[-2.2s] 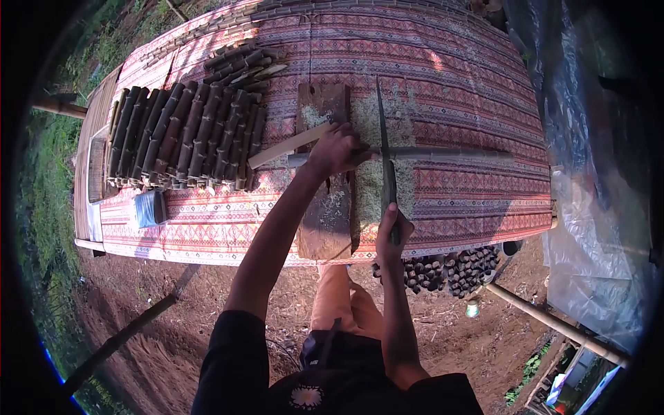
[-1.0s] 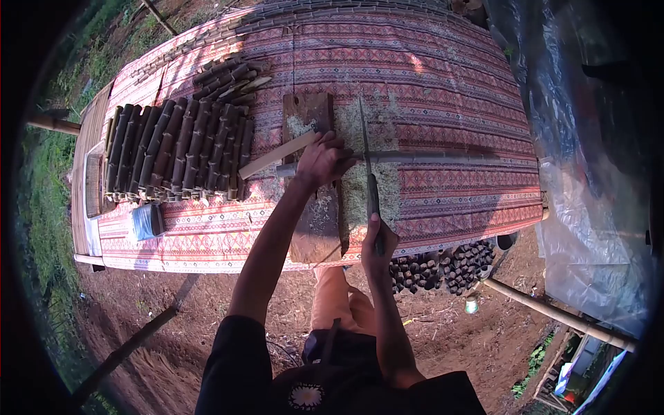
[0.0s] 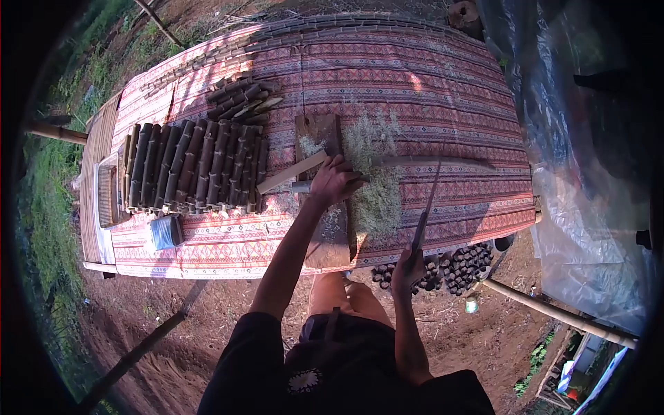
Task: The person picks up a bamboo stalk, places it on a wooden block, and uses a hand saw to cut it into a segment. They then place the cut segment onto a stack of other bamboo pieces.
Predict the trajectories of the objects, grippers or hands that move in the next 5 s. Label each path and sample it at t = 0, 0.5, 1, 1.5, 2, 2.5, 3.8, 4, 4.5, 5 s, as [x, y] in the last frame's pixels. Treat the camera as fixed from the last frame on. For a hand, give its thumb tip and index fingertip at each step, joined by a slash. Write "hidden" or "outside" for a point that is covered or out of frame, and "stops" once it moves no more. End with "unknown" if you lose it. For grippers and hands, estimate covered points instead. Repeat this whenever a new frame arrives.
short bamboo segment: [324, 186] [351, 203] [375, 200] [393, 185] [368, 175] [334, 200] [139, 161] [137, 164] hidden hidden
long bamboo stalk: [432, 161] [432, 161] [432, 161] [432, 161] [432, 161] [432, 161] [432, 161] [432, 161] [435, 163] [371, 184]
left hand: [360, 187]/[359, 178] [362, 196]/[353, 180] [270, 185]/[274, 178] [273, 196]/[277, 192] [285, 199]/[286, 194] [305, 206]/[307, 198] [158, 160]/[149, 147] [164, 158]/[148, 144] [266, 188]/[266, 187] [274, 195]/[271, 190]
right hand: [405, 246]/[410, 250] [350, 232]/[371, 205] [359, 216]/[372, 200] [374, 212]/[379, 204] [352, 210]/[364, 204] [330, 221]/[342, 215] [332, 225]/[334, 213] [342, 215]/[344, 204] [413, 163]/[403, 147] [348, 190]/[337, 180]

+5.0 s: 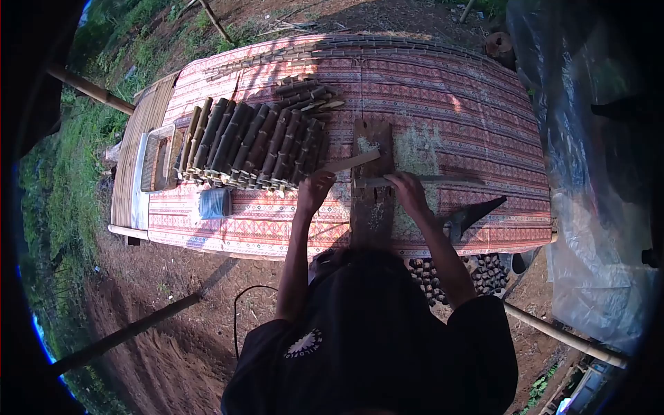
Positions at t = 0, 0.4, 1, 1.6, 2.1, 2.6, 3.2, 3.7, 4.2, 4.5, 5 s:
hand saw: [467, 216] [467, 216] [467, 216] [467, 216] [467, 216] [467, 216] [467, 216] [467, 216] [475, 219] [477, 223] [448, 196]
long bamboo stalk: [419, 179] [423, 180] [421, 172] [415, 173] [413, 173] [417, 172] [425, 174] [434, 175] [437, 172] [439, 178] [440, 179]
flat wooden measuring stick: [348, 163] [352, 162] [388, 168] [394, 168] [387, 171] [392, 171] [400, 173] [399, 172] [394, 171] stops
left hand: [334, 180]/[331, 176] [336, 179]/[336, 164] [359, 178]/[368, 168] [358, 181]/[354, 166] [357, 180]/[352, 165] [369, 179]/[371, 166] [369, 178]/[377, 170] [389, 175]/[396, 169] [399, 178]/[409, 171] [400, 180]/[411, 175] [399, 180]/[414, 174]
right hand: [396, 186]/[389, 176] [393, 188]/[387, 177] [397, 166]/[401, 163] [403, 162]/[405, 165] [393, 164]/[397, 167] [394, 165]/[395, 169] [417, 185]/[423, 167] [407, 192]/[414, 171] [435, 232]/[449, 223] [442, 230]/[457, 230] [438, 218]/[424, 229]

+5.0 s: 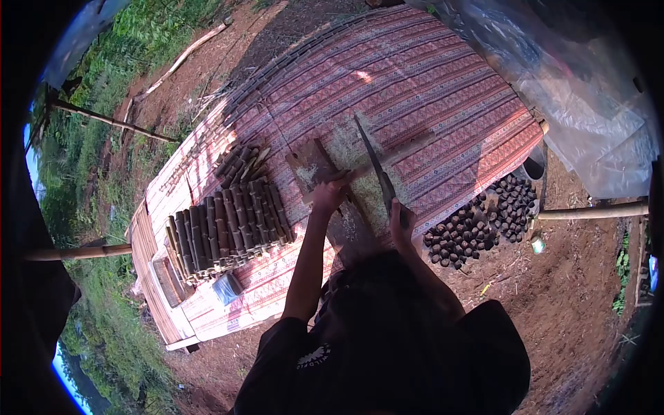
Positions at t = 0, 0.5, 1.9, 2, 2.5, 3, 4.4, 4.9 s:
hand saw: [383, 178] [376, 183] [386, 208] [385, 207] [388, 218] [396, 226] [390, 211] [392, 220]
long bamboo stalk: [370, 166] [369, 166] [373, 176] [373, 175] [370, 189] [367, 190] stops
flat wooden measuring stick: [337, 183] [337, 183] [305, 180] [310, 176] stops
left hand: [346, 186]/[355, 172] [345, 185]/[353, 172] [330, 174]/[331, 164] [349, 187]/[352, 178] [359, 198]/[356, 190] stops
right hand: [397, 198]/[393, 215] [391, 205]/[391, 223] [400, 232]/[398, 250] [399, 233]/[396, 251] [401, 244]/[404, 262] [408, 257]/[411, 273] [399, 241]/[403, 257] [399, 251]/[403, 267]

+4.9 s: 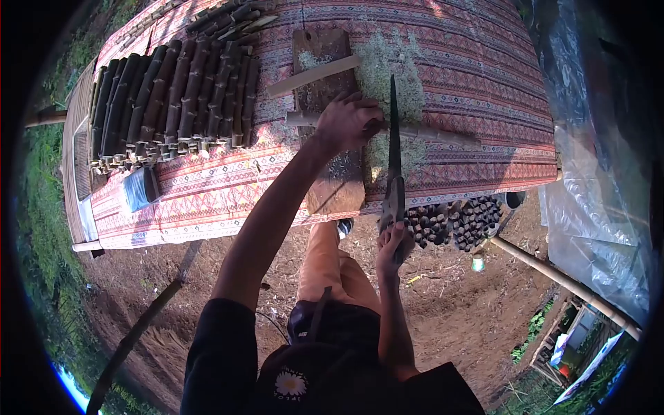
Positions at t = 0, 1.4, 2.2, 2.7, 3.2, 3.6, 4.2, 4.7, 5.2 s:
hand saw: [395, 174] [394, 146] [388, 186] [390, 164] [394, 146] [390, 164] [435, 163] [397, 174] [395, 178]
long bamboo stalk: [386, 126] [382, 119] [382, 116] [383, 114] [381, 115] [384, 114] [384, 107] [382, 124] [380, 122]
left hand: [382, 127]/[375, 121] [379, 126]/[375, 117] [379, 120]/[377, 112] [375, 116]/[375, 107] [375, 119]/[376, 110] [373, 119]/[376, 108] [371, 111]/[376, 99] [373, 130]/[373, 116] [375, 130]/[373, 117]
right hand: [398, 221]/[389, 241] [396, 189]/[390, 213] [388, 233]/[380, 254] [389, 212]/[382, 235] [397, 187]/[386, 212] [389, 214]/[382, 233] [433, 219]/[413, 236] [398, 227]/[389, 247] [398, 233]/[390, 251]

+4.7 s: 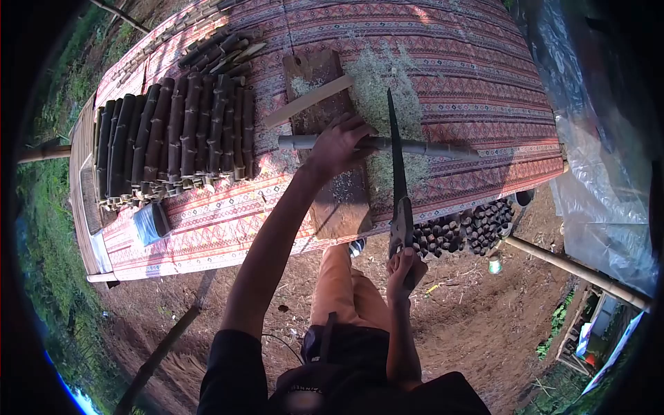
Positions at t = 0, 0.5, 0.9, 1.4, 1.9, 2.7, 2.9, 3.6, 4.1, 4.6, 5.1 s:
hand saw: [400, 192] [399, 197] [395, 200] [391, 195] [389, 177] [392, 160] [393, 201] [391, 165] [390, 149] [390, 173] [396, 201]
right hand: [406, 246]/[400, 265] [406, 251]/[400, 269] [398, 252]/[395, 271] [392, 252]/[389, 272] [391, 222]/[387, 245] [398, 219]/[386, 238] [395, 239]/[391, 263] [396, 213]/[390, 238] [394, 205]/[390, 230] [392, 219]/[390, 243] [401, 251]/[396, 271]

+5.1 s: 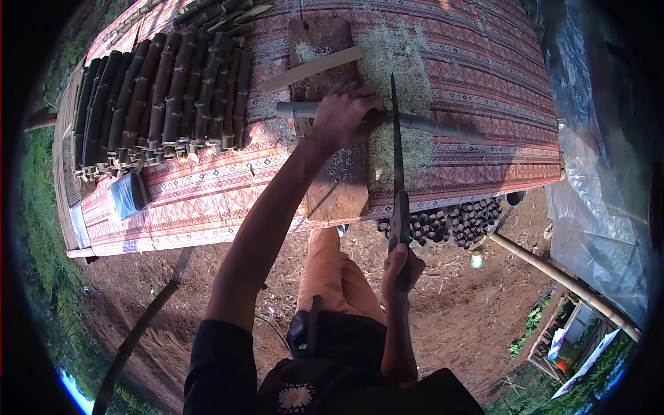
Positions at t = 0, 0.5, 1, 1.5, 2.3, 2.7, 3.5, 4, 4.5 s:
hand saw: [399, 187] [399, 172] [402, 173] [401, 175] [416, 148] [415, 147] [413, 150] [406, 135] [403, 115]
long bamboo stalk: [383, 116] [386, 115] [388, 106] [390, 104] [400, 89] [392, 87] [397, 100] stops
left hand: [378, 123]/[376, 111] [379, 121]/[378, 111] [386, 110]/[382, 103] [388, 110]/[384, 99] [385, 93]/[384, 83] [385, 92]/[381, 82] [388, 103]/[383, 93] stops
right hand: [401, 242]/[392, 262] [399, 221]/[389, 238] [397, 223]/[385, 240] [394, 224]/[383, 244] [425, 203]/[415, 221] [422, 201]/[411, 216] [419, 202]/[406, 222] [402, 184]/[391, 200] [400, 159]/[389, 179]

